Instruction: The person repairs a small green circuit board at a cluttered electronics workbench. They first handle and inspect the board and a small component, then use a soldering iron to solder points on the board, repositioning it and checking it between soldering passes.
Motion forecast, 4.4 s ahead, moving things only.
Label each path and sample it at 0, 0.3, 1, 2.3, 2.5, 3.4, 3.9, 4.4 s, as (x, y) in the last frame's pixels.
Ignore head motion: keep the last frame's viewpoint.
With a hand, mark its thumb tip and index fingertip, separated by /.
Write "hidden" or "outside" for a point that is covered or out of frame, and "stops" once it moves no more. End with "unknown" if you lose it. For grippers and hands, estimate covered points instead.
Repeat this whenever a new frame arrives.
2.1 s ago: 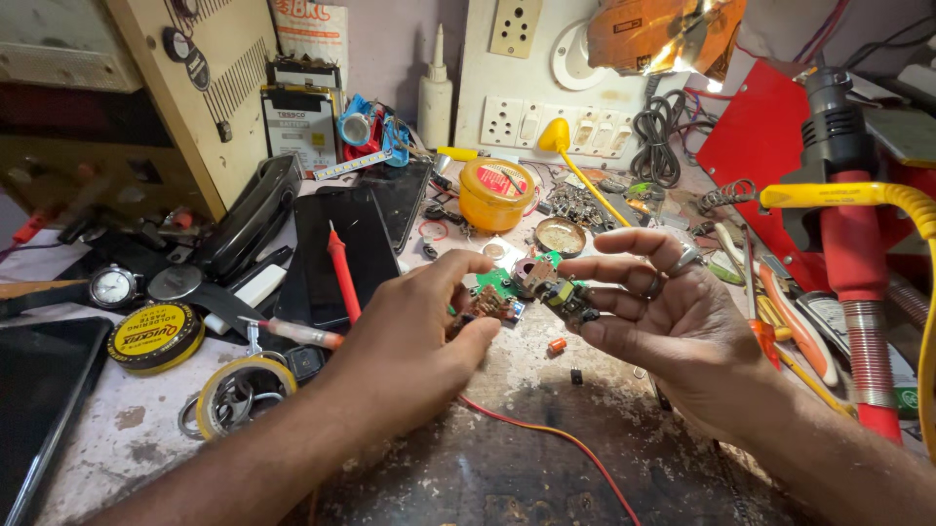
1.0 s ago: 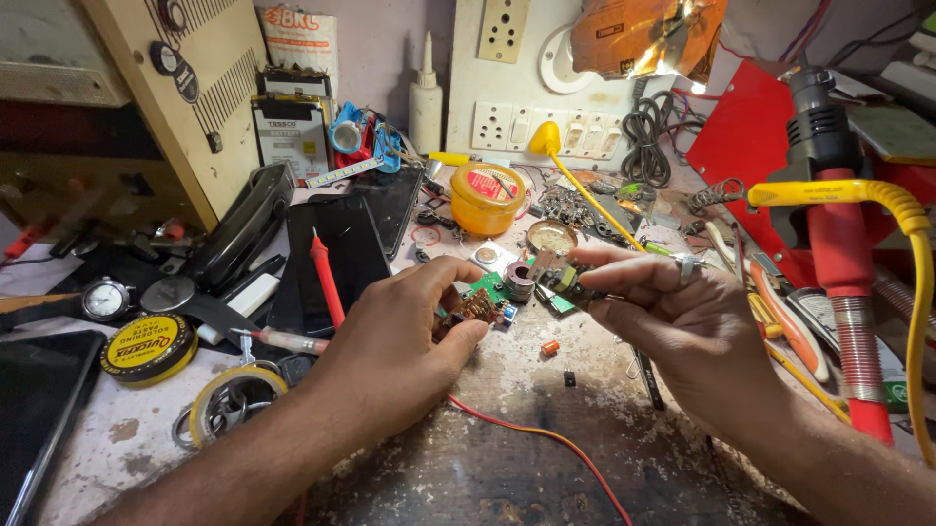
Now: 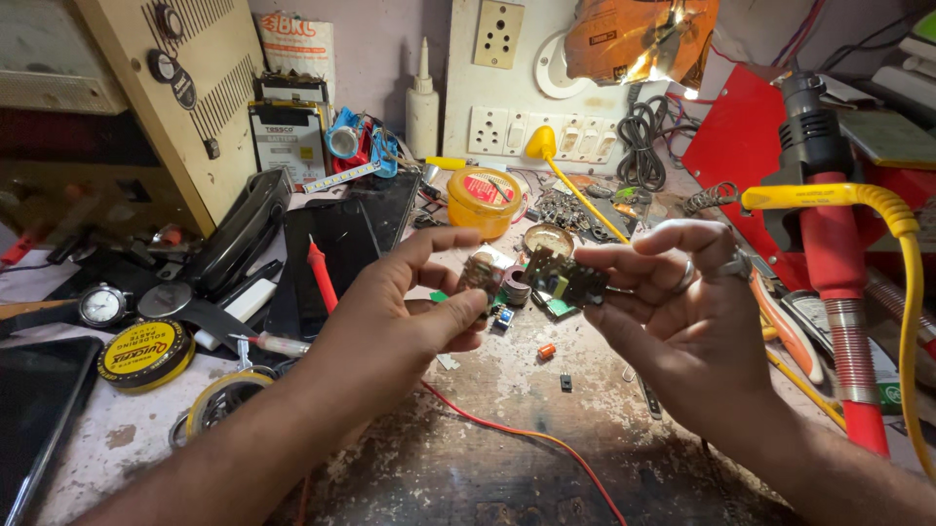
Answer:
small green circuit board: (481, 278) (495, 283) (507, 290) (504, 295) (504, 296) (524, 315) (525, 315) (519, 308)
brown circuit board with transformer: (565, 279) (560, 274) (558, 284) (549, 265) (549, 265) (532, 274) stops
left hand: (486, 300)/(487, 236) (508, 323)/(505, 249) (503, 333)/(513, 258) (507, 336)/(515, 262) (507, 338)/(516, 264) (518, 349)/(528, 270) (520, 350)/(533, 265) (506, 321)/(520, 268)
right hand: (597, 312)/(642, 251) (592, 309)/(621, 243) (581, 325)/(629, 264) (579, 306)/(579, 286) (576, 308)/(578, 290) (559, 356)/(560, 323) (558, 355)/(571, 328) (555, 351)/(573, 321)

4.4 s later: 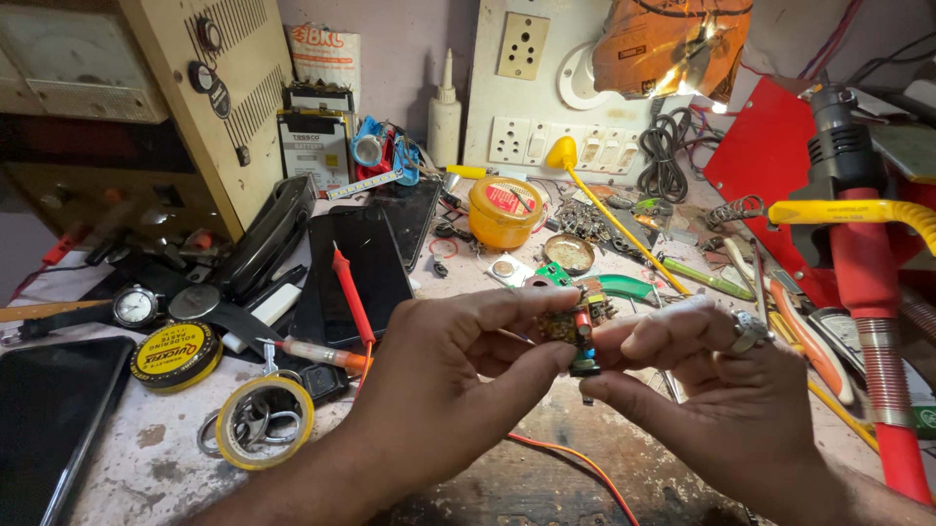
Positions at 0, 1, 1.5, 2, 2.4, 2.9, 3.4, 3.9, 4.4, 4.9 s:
small green circuit board: (572, 339) (559, 329) (531, 316) (527, 318) (528, 322) (535, 322) (546, 327) (564, 343) (582, 336) (582, 337)
small black component: (586, 400) (586, 400) (583, 393) (615, 336) (642, 289) (633, 292) (615, 319) (612, 327) (609, 335) (606, 343)
left hand: (564, 357)/(575, 295) (564, 365)/(561, 293) (545, 356)/(540, 290) (540, 356)/(539, 300) (542, 358)/(539, 300) (554, 358)/(548, 296) (560, 368)/(559, 303) (566, 395)/(571, 314) (569, 378)/(586, 301) (570, 374)/(578, 304)
right hand: (608, 387)/(631, 354) (600, 375)/(615, 348) (599, 404)/(594, 379) (648, 315)/(632, 309) (662, 302)/(643, 281) (658, 306)/(645, 282) (628, 339)/(617, 310) (625, 369)/(621, 345) (639, 358)/(624, 339) (631, 378)/(633, 354)

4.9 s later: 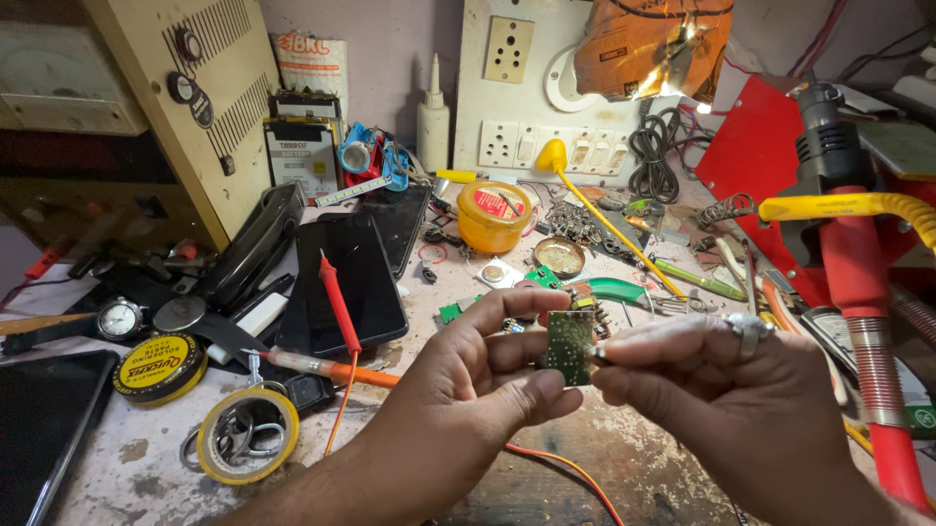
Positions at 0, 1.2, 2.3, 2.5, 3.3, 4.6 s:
small green circuit board: (570, 348) (586, 362) (559, 386) (557, 389) (532, 412) (512, 409)
small black component: (597, 352) hidden hidden hidden hidden (505, 369)
yellow soldering iron: (796, 207) (796, 207) (796, 207) (796, 207) (796, 207) (839, 187)
left hand: (559, 386)/(566, 314) (566, 389)/(565, 349) (538, 367)/(549, 353) (532, 376)/(536, 367) (508, 406)/(514, 391) (492, 364)/(510, 349)
right hand: (622, 387)/(625, 362) (591, 422)/(595, 388) (591, 401)/(592, 367) (583, 410)/(570, 363) (539, 448)/(543, 389) (779, 203)/(815, 191)

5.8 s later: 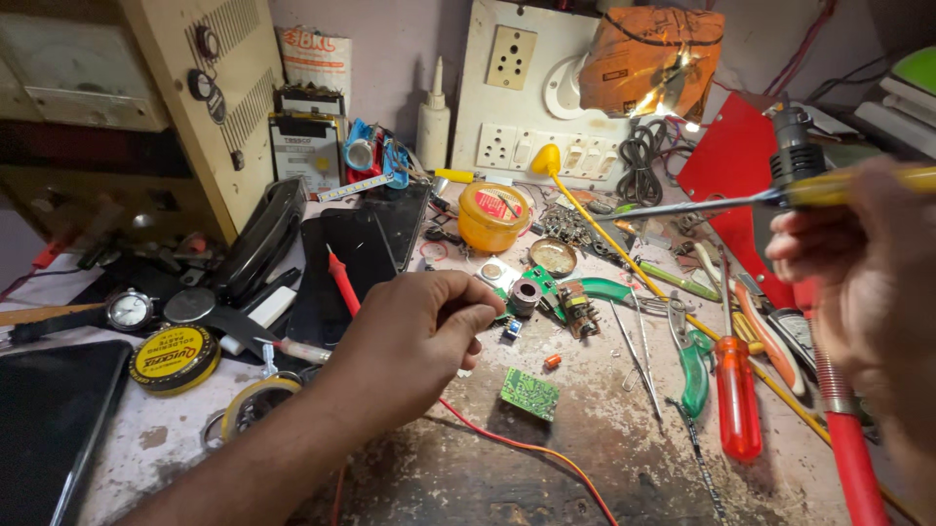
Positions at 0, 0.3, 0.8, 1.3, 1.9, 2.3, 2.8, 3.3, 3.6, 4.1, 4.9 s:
small black component: hidden hidden hidden hidden (518, 342) (517, 339) (518, 348) (537, 370) (534, 369) (537, 374) (540, 376)
yellow soldering iron: (819, 191) (720, 218) (694, 235) (685, 232) (681, 233) (680, 231) (682, 233) (786, 257) (796, 289) (769, 304) (764, 307)
left hand: (492, 314)/(498, 317) (496, 325)/(500, 317) (503, 332)/(508, 333) (502, 335)/(508, 335) (504, 350)/(512, 338) (506, 344)/(510, 338) (510, 346)/(509, 337) (525, 373)/(526, 362) (523, 372)/(527, 361) (531, 380)/(530, 370) (535, 384)/(533, 375)
right hand: (878, 179)/(821, 205) (735, 207)/(720, 211) (715, 219)/(705, 224) (707, 214)/(698, 222) (706, 216)/(694, 221) (703, 217)/(694, 222) (705, 215)/(693, 221) (845, 233)/(805, 265) (865, 259)/(820, 296) (830, 264)/(790, 297) (825, 265)/(786, 296)

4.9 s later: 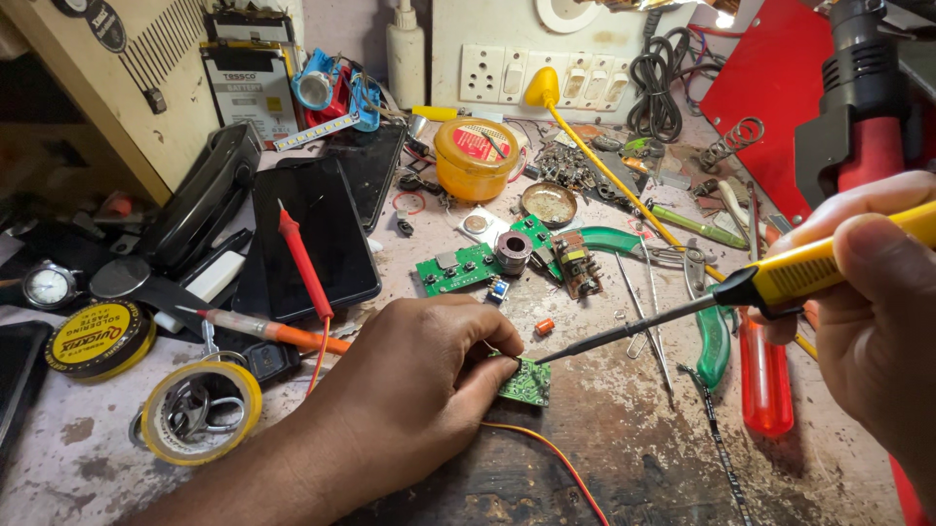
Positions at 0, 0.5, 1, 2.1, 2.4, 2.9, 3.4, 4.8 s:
yellow soldering iron: (790, 278) (791, 283) (784, 291) (785, 304) (801, 305) (793, 301) (788, 297) (800, 321)
right hand: (874, 221)/(817, 258) (881, 236)/(823, 258) (872, 244)/(824, 267) (870, 277)/(833, 275) (895, 279)/(846, 277) (870, 272)/(829, 281) (859, 273)/(823, 275) (886, 293)/(837, 290)

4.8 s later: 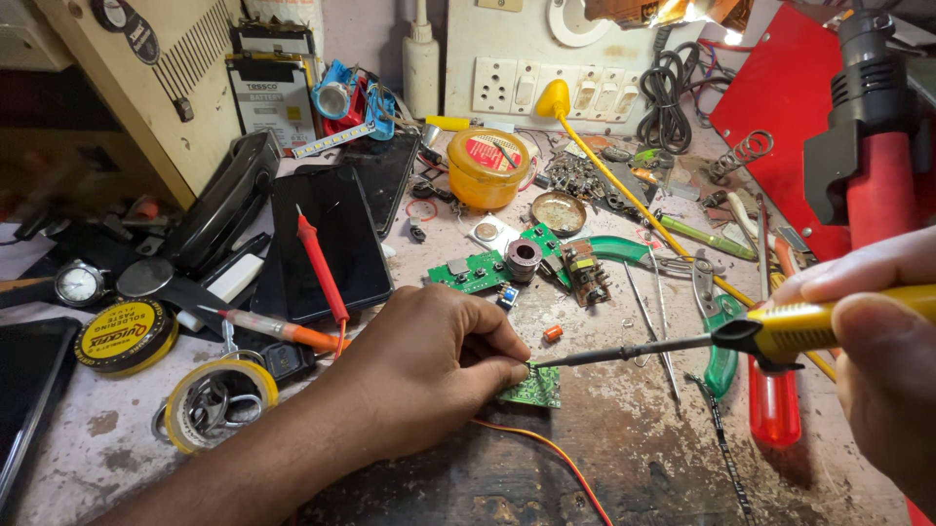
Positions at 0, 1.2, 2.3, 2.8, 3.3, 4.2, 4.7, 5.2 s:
yellow soldering iron: (790, 329) (708, 214) (849, 309) (803, 330) (804, 372) (810, 353) stops
right hand: (869, 302)/(827, 299) (751, 197)/(734, 189) (919, 265)/(888, 267) (886, 296)/(866, 313) (871, 343)/(849, 324) (909, 333)/(872, 317) (911, 337)/(872, 318) (915, 340)/(865, 312)

